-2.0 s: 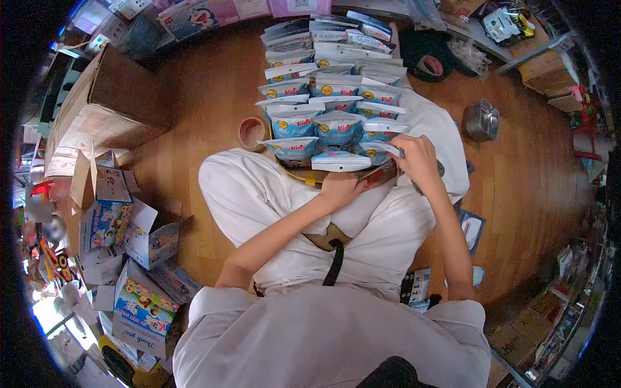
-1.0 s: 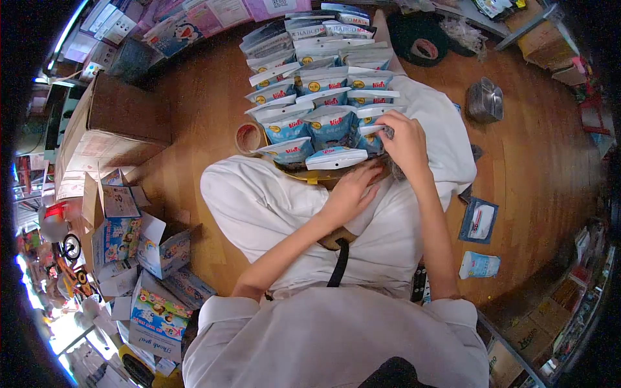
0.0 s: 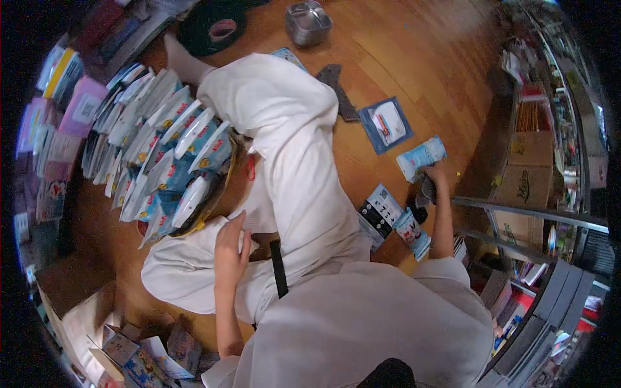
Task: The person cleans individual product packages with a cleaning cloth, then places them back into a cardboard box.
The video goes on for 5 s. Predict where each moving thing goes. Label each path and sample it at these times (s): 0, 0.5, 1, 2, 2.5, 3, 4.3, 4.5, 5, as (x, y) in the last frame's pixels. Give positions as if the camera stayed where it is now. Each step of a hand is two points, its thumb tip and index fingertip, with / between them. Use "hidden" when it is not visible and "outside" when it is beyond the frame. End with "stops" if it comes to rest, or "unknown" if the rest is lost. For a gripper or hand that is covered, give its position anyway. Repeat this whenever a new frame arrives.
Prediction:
grey cleaning cloth: (426, 189) (426, 173) (293, 255) (184, 265) (175, 256) (177, 256) (192, 255) (205, 235) (207, 239)
light blue kids mask pack: (421, 157) (409, 147) outside (136, 258) (141, 253) (148, 246) (173, 326) (173, 311) (167, 272)
left hand: (249, 233)/(244, 214) (247, 231)/(243, 209) (238, 288)/(216, 264) (155, 276)/(172, 233) (167, 272)/(184, 236) (188, 271)/(201, 241) (213, 260)/(157, 246) (203, 259)/(168, 231) (189, 257)/(197, 234)
right hand: (420, 162)/(429, 161) (429, 142)/(419, 145) (244, 261)/(250, 253) (204, 293)/(178, 265) (194, 287)/(169, 255) (195, 284)/(169, 261) (227, 295)/(201, 259) (224, 260)/(207, 226) (214, 269)/(207, 231)

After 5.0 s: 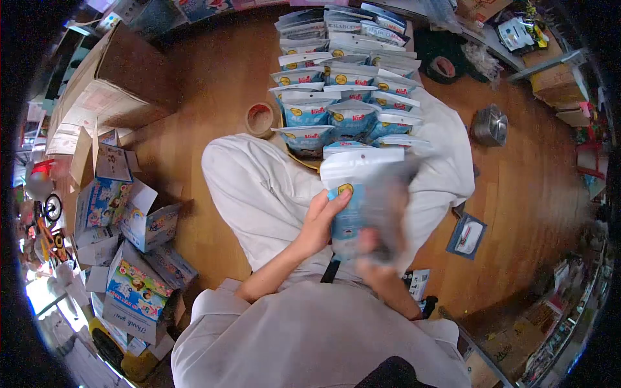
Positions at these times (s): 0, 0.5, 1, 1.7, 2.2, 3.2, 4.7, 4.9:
grey cleaning cloth: (386, 204) (350, 185) (345, 177) (363, 188) (367, 194) (419, 228) (358, 188) (360, 189)
light blue kids mask pack: (355, 194) (315, 198) (312, 212) (322, 253) (317, 177) (260, 268) (305, 149) (303, 148)
left hand: (337, 192)/(353, 184) (321, 215)/(341, 196) (318, 207)/(333, 185) (332, 246)/(348, 212) (271, 176)/(312, 153) (220, 261)/(238, 260) (289, 165)/(285, 137) (297, 152)/(294, 137)
right hand: (364, 226)/(391, 199) (328, 233)/(344, 180) (328, 214)/(332, 172) (364, 201)/(368, 156) (336, 231)/(359, 186) (404, 241)/(422, 201) (312, 158)/(324, 151) (310, 160)/(323, 154)

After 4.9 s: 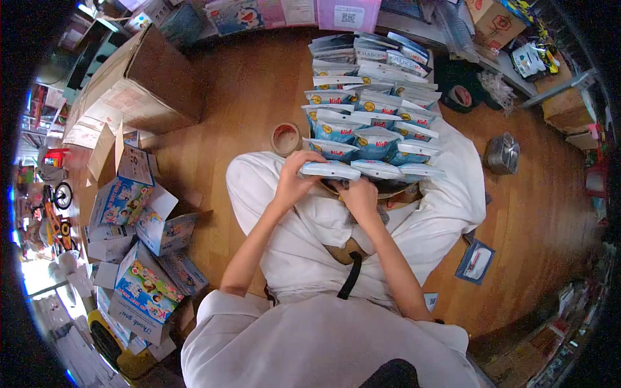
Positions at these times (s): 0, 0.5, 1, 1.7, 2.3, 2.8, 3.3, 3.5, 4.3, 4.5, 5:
grey cleaning cloth: (378, 213) (388, 204) (397, 245) (460, 297) (406, 345) (467, 271) (386, 241) (368, 242) (339, 199) (339, 215) (353, 210)
light blue kids mask pack: hidden hidden hidden (456, 326) (436, 329) (509, 263) (346, 202) (362, 179) (315, 178) (331, 172) (326, 204)
left hand: (323, 175)/(322, 160) (326, 165)/(318, 154) (356, 205)/(355, 192) (403, 261)/(409, 257) (391, 248)/(396, 244) (402, 230)/(416, 232) (323, 186)/(357, 182) (344, 188)/(348, 168) (311, 205)/(308, 186) (320, 208)/(329, 192) (329, 230)/(332, 208)
right hand: (334, 183)/(346, 178) (360, 168)/(371, 161) (380, 225)/(380, 217) (473, 276)/(478, 279) (401, 343)/(418, 345) (459, 270)/(466, 246) (363, 259)/(406, 207) (343, 245)/(375, 201) (333, 231)/(357, 184) (337, 242)/(352, 200) (337, 236)/(350, 193)

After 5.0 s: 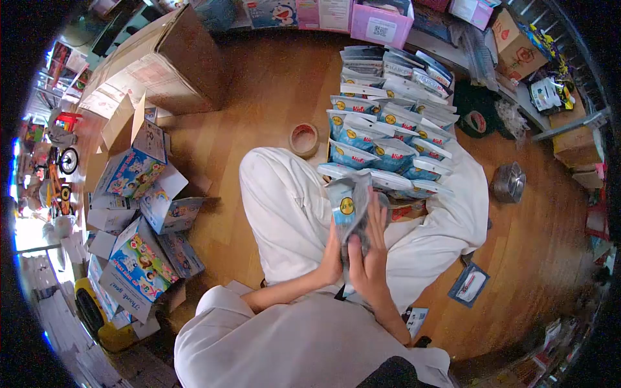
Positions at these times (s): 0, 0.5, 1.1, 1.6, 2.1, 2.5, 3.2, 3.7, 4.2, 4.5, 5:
grey cleaning cloth: (367, 213) (400, 217) (420, 217) (405, 211) (406, 207) (403, 231) (425, 267) (407, 254) (394, 227) (398, 230) (396, 222)
light blue kids mask pack: (345, 204) (379, 208) (377, 245) (377, 246) (380, 216) (375, 213) (334, 265) (391, 248) (406, 196) (388, 205) (380, 202)
left hand: (338, 231)/(342, 211) (370, 247)/(384, 216) (355, 215)/(376, 206) (363, 246)/(380, 232) (351, 203)/(389, 194) (334, 192)/(366, 177) (295, 217)/(290, 253) (372, 193)/(374, 186) (360, 217)/(362, 203) (361, 217)/(367, 190) (367, 210)/(376, 189)
right hand: (348, 236)/(366, 197) (368, 238)/(379, 215) (399, 220)/(407, 213) (399, 223)/(424, 177) (387, 232)/(418, 189) (380, 250)/(405, 223) (417, 265)/(431, 247) (389, 259)/(396, 239) (395, 208)/(402, 196) (389, 219)/(414, 197) (413, 226)/(401, 198)

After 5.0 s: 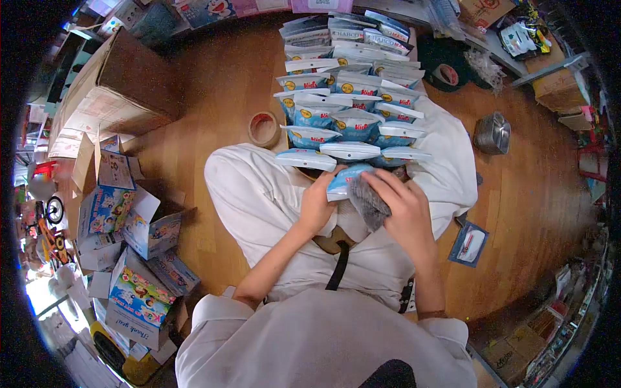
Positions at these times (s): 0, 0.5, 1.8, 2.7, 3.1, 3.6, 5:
grey cleaning cloth: (369, 202) (364, 162) (413, 216) (395, 186) (415, 203) (446, 309) (424, 304)
light blue kids mask pack: (347, 182) (343, 164) (362, 163) (367, 146) (369, 164) stops
left hand: (340, 191)/(344, 168) (340, 198)/(330, 180) (344, 192)/(344, 175) (366, 179)/(358, 153) (358, 200)/(355, 175) (364, 243)/(371, 226) (341, 239)/(348, 222)
right hand: (390, 202)/(369, 175) (385, 164)/(377, 158) (407, 198)/(417, 182) (393, 168)/(412, 138) (406, 188)/(427, 162) (454, 291)/(459, 292) (417, 289)/(418, 287)

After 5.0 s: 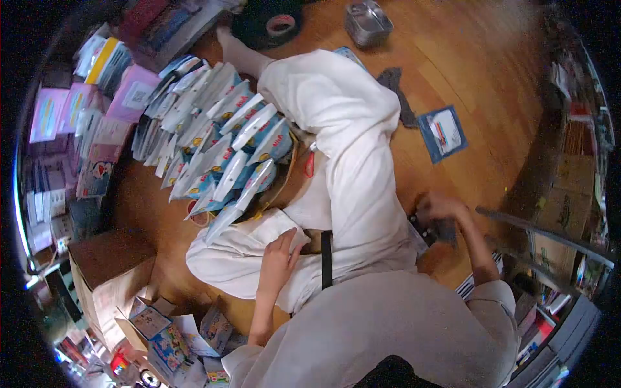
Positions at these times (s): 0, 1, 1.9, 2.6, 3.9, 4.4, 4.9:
grey cleaning cloth: (439, 225) (375, 103) (338, 241) (253, 273) (207, 266) (212, 270) (279, 219)
light blue kids mask pack: (348, 56) (361, 67) (194, 254) (175, 271) (232, 315) (235, 321) (209, 312)
left hand: (301, 247)/(295, 230) (305, 243)/(299, 226) (261, 228)/(256, 202) (221, 248)/(247, 212) (250, 260)/(262, 233) (273, 265)/(285, 256) (265, 267)/(238, 231)
right hand: (421, 218)/(422, 214) (344, 93)/(345, 83) (334, 235)/(299, 186) (282, 277)/(249, 276) (227, 251)/(182, 235) (219, 267)/(193, 221) (267, 218)/(257, 184)

